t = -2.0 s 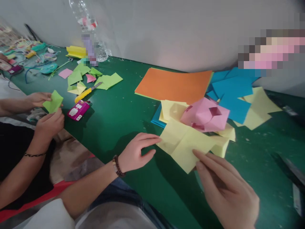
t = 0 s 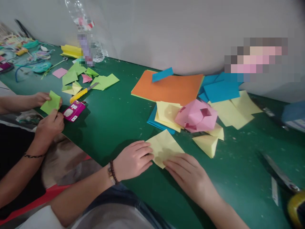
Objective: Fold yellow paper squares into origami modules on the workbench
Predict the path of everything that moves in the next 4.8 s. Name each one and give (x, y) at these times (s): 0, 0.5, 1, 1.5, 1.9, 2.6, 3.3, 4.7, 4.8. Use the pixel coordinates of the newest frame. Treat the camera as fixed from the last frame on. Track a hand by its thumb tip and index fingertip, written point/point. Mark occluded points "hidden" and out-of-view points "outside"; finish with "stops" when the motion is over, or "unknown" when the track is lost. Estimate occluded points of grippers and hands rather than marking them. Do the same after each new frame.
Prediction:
yellow paper square: (164, 148) (165, 145) (164, 144) (164, 144) (164, 143) (166, 143) (167, 144) (169, 148) (171, 146)
left hand: (154, 162)/(155, 158) (151, 160)/(162, 157) (152, 160)/(160, 158) (153, 160)/(161, 159) (155, 160)/(161, 158) (162, 155)/(158, 154) (158, 160)/(158, 154) (159, 160)/(164, 153) (164, 159)/(167, 151)
right hand: (170, 166)/(164, 165) (171, 156)/(168, 154) (170, 155)/(167, 153) (169, 155)/(167, 153) (170, 155)/(167, 154) (170, 154)/(167, 154) (162, 157)/(165, 163) (176, 157)/(172, 149) (177, 140)/(171, 133)

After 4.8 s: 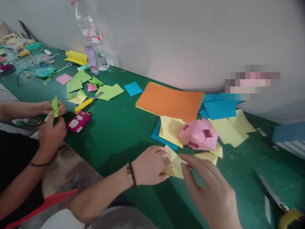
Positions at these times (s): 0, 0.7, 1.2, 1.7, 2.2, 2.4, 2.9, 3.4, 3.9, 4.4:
yellow paper square: (174, 163) (161, 136) (170, 153) (178, 168) (167, 158) (169, 158) (175, 162) (176, 160) (176, 161) (183, 167)
small blue paper square: (133, 88) (132, 88) (133, 91) (177, 143) (239, 167) (270, 146) (209, 125) (221, 134) stops
stack of large sheets with orange top: (171, 102) (171, 102) (171, 102) (171, 102) (171, 102) (171, 102) (171, 102) (168, 100) (191, 107) (191, 107)
left hand: (168, 176)/(171, 167) (93, 131)/(99, 135) unknown
right hand: (183, 163)/(178, 155) (137, 100)/(136, 98) (143, 100)/(142, 102) (196, 153)/(184, 148) (269, 181)/(263, 174) (292, 157)/(284, 148) (222, 134)/(214, 128) (196, 105)/(198, 104) (227, 118)/(231, 114) (242, 152)/(237, 149)

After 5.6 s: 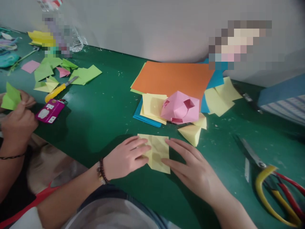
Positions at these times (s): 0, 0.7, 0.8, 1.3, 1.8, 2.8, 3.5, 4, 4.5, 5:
yellow paper square: (157, 152) (154, 150) (154, 150) (153, 149) (153, 149) (153, 148) (155, 153) (155, 152) (152, 151) (148, 151)
left hand: (146, 160)/(148, 160) (139, 170)/(143, 169) (139, 172)/(143, 169) (142, 177)/(150, 168) (141, 178)/(147, 168) (142, 179)/(146, 170) (141, 182)/(145, 169) (140, 179)/(144, 170) (134, 166)/(146, 159) (135, 159)/(137, 164)
right hand: (173, 162)/(162, 161) (159, 161)/(157, 161) (159, 161)/(156, 162) (159, 159)/(155, 159) (159, 159)/(156, 159) (159, 159)/(155, 158) (151, 190)/(150, 180) (173, 183)/(175, 177) (150, 166)/(149, 172) (168, 165)/(158, 156)

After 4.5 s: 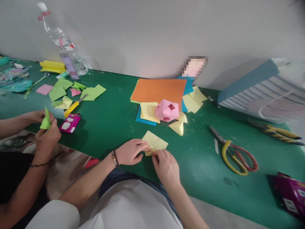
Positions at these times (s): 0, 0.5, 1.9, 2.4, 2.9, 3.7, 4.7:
yellow paper square: (154, 142) (151, 143) stops
left hand: (142, 155)/(150, 149) (143, 150)/(144, 154) (139, 159)/(147, 155) (139, 160)/(145, 157) stops
right hand: (154, 154)/(154, 158) (166, 150)/(159, 145) (151, 146)/(150, 145) (150, 145)/(150, 148) (150, 146)/(150, 147) (153, 147)/(151, 147) (153, 157)/(149, 152)

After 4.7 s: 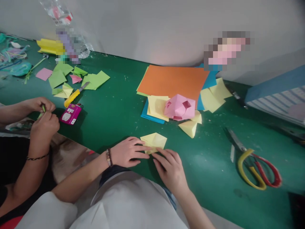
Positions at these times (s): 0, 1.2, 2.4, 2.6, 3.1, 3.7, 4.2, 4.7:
yellow paper square: (153, 142) (153, 143) (152, 146) (153, 147) (152, 149) (154, 151) stops
folded yellow triangular module: (189, 128) (189, 128) (189, 128) (189, 128) (189, 128) (170, 132) (192, 127) (190, 125)
left hand: (141, 160)/(149, 158) (140, 161)/(148, 157) (141, 160)/(142, 157) (142, 157)/(138, 154) (147, 154)/(153, 138) (161, 156)/(166, 139) (160, 154)/(165, 143) (160, 152)/(163, 143)
right hand: (157, 158)/(153, 152) (159, 152)/(160, 150) (159, 151)/(160, 147) (169, 148)/(163, 143) (165, 151)/(159, 151) (173, 137)/(169, 132) (199, 121)/(200, 119) (191, 127)/(192, 118)

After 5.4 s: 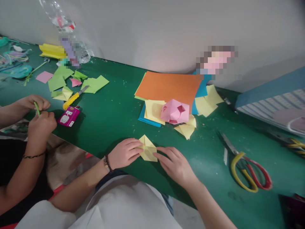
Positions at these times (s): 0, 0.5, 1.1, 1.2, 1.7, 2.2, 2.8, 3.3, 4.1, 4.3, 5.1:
left hand: (140, 154)/(144, 152) (141, 153)/(142, 154) (138, 162)/(142, 157) stops
right hand: (163, 157)/(154, 153) (159, 157)/(153, 155) (154, 151)/(152, 151) (153, 150)/(151, 152) (152, 150)/(150, 150) (151, 149)/(150, 150) (152, 149)/(149, 149) (152, 167)/(149, 162) (165, 163)/(166, 161) (161, 156)/(161, 156) (153, 150)/(156, 140)

